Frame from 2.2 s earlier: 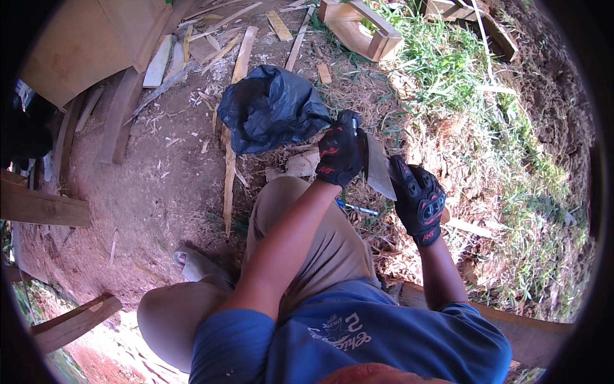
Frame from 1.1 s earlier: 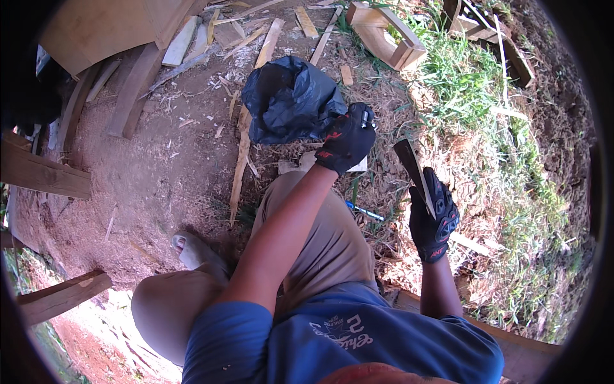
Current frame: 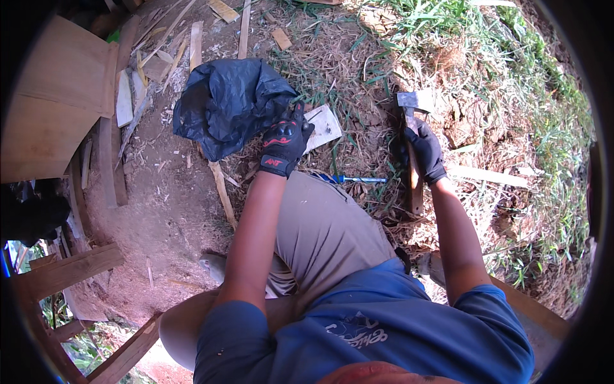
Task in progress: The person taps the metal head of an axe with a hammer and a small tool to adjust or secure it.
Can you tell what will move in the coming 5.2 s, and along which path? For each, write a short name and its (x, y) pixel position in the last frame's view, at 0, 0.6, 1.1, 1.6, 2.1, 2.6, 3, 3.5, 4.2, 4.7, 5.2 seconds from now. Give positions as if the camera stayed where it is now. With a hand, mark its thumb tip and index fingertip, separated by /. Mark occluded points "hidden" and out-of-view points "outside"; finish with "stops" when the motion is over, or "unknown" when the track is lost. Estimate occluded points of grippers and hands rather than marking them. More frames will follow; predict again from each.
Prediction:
axe with wooden handle: (412, 125) (411, 121) (383, 121) (365, 113) (375, 115) (399, 115) stops
small ball-peen hammer: (296, 108) (306, 118) (323, 114) (323, 116) (322, 115) (317, 109) (278, 91) (286, 98) (295, 106) (298, 98) (292, 106)
left hand: (309, 125)/(297, 100) (296, 133)/(293, 117) (308, 133)/(312, 120) (307, 134)/(309, 130) (306, 132)/(307, 126) (304, 136)/(301, 117) (289, 107)/(279, 95) (307, 100)/(300, 94) (316, 104)/(308, 79) (320, 95)/(312, 85) (309, 96)/(301, 92)
right hand: (407, 129)/(404, 121) (406, 126)/(404, 117) (379, 141)/(390, 113) (368, 135)/(362, 107) (370, 134)/(375, 105) (396, 124)/(399, 105) stops

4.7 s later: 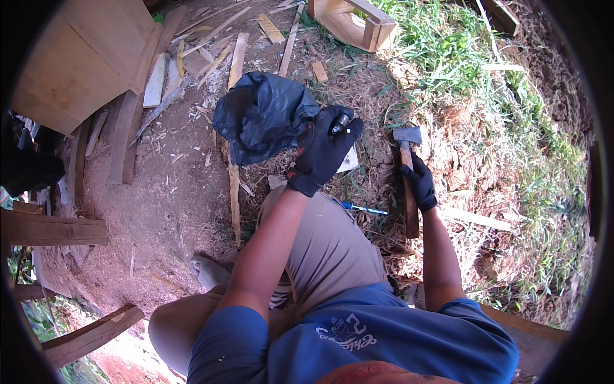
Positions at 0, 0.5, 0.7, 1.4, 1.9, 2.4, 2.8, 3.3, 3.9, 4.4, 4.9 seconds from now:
axe with wooden handle: (406, 156) (406, 156) (406, 154) (366, 138) (379, 132) (358, 139) (364, 134) (389, 123) (354, 136) (386, 126) (354, 135)
left hand: (359, 127)/(353, 117) (348, 126)/(340, 121) (350, 118)/(341, 122) (339, 115)/(334, 116) (338, 112)/(333, 116) (343, 111)/(340, 117) (335, 110)/(332, 117) (334, 109)/(330, 113) (338, 116)/(331, 114) (341, 115)/(335, 116) (345, 118)/(340, 109)
right hand: (402, 167)/(406, 151) (402, 166)/(407, 150) (403, 165)/(404, 151) (381, 176)/(379, 133) (386, 172)/(385, 124) (379, 173)/(373, 131) (378, 171)/(374, 123) (389, 163)/(394, 111) (379, 165)/(371, 125) (388, 160)/(387, 115) (379, 174)/(372, 131)

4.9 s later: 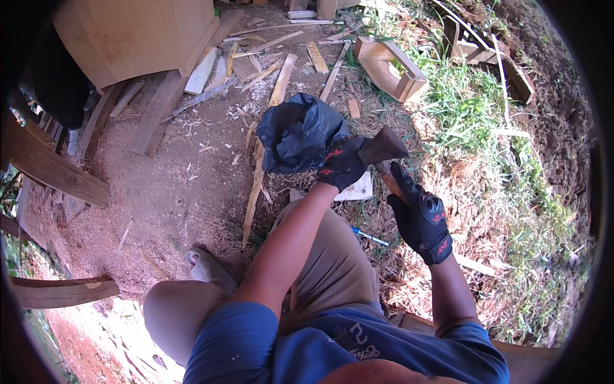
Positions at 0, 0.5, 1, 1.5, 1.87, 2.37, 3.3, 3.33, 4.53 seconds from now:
axe with wooden handle: (384, 167) (425, 184) (406, 167) (384, 169) (387, 165) (431, 157) (405, 176) (401, 176) (394, 167)
small ball-peen hammer: (359, 155) (354, 157) (353, 154) (361, 154) (366, 154) (367, 153) (357, 153) (356, 154) (375, 160)
left hand: (372, 154)/(368, 146) (364, 176)/(367, 150) (366, 160)/(361, 152) (370, 157)/(368, 149) (369, 161)/(373, 153) (373, 161)/(373, 154) (368, 157)/(362, 153) (367, 156)/(361, 155) (373, 156)/(370, 160)
right hand: (396, 202)/(399, 166) (418, 214)/(433, 183) (403, 199)/(416, 162) (392, 199)/(394, 165) (401, 195)/(404, 162) (416, 189)/(431, 153) (400, 207)/(413, 174) (399, 206)/(412, 173) (402, 192)/(400, 159)

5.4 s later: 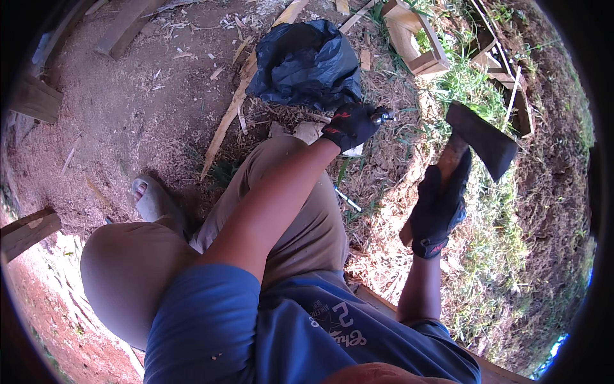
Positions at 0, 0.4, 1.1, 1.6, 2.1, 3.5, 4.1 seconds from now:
axe with wooden handle: (457, 151) (410, 144) (407, 144) (465, 143) (436, 145) (480, 151) (409, 175)
small ball-peen hammer: (382, 116) (380, 118) (377, 117) (374, 114) (378, 117) (369, 117) (384, 131)
left hand: (377, 118)/(376, 120) (378, 120)/(373, 121) (375, 119)/(371, 119) (371, 118)/(370, 119) (374, 118)/(369, 120) (371, 118)/(362, 121) (379, 120)/(369, 126)
right hand: (432, 170)/(460, 147) (418, 170)/(443, 145) (416, 170)/(437, 144) (435, 164)/(462, 138) (427, 172)/(453, 150) (440, 161)/(470, 139) (401, 183)/(414, 172)

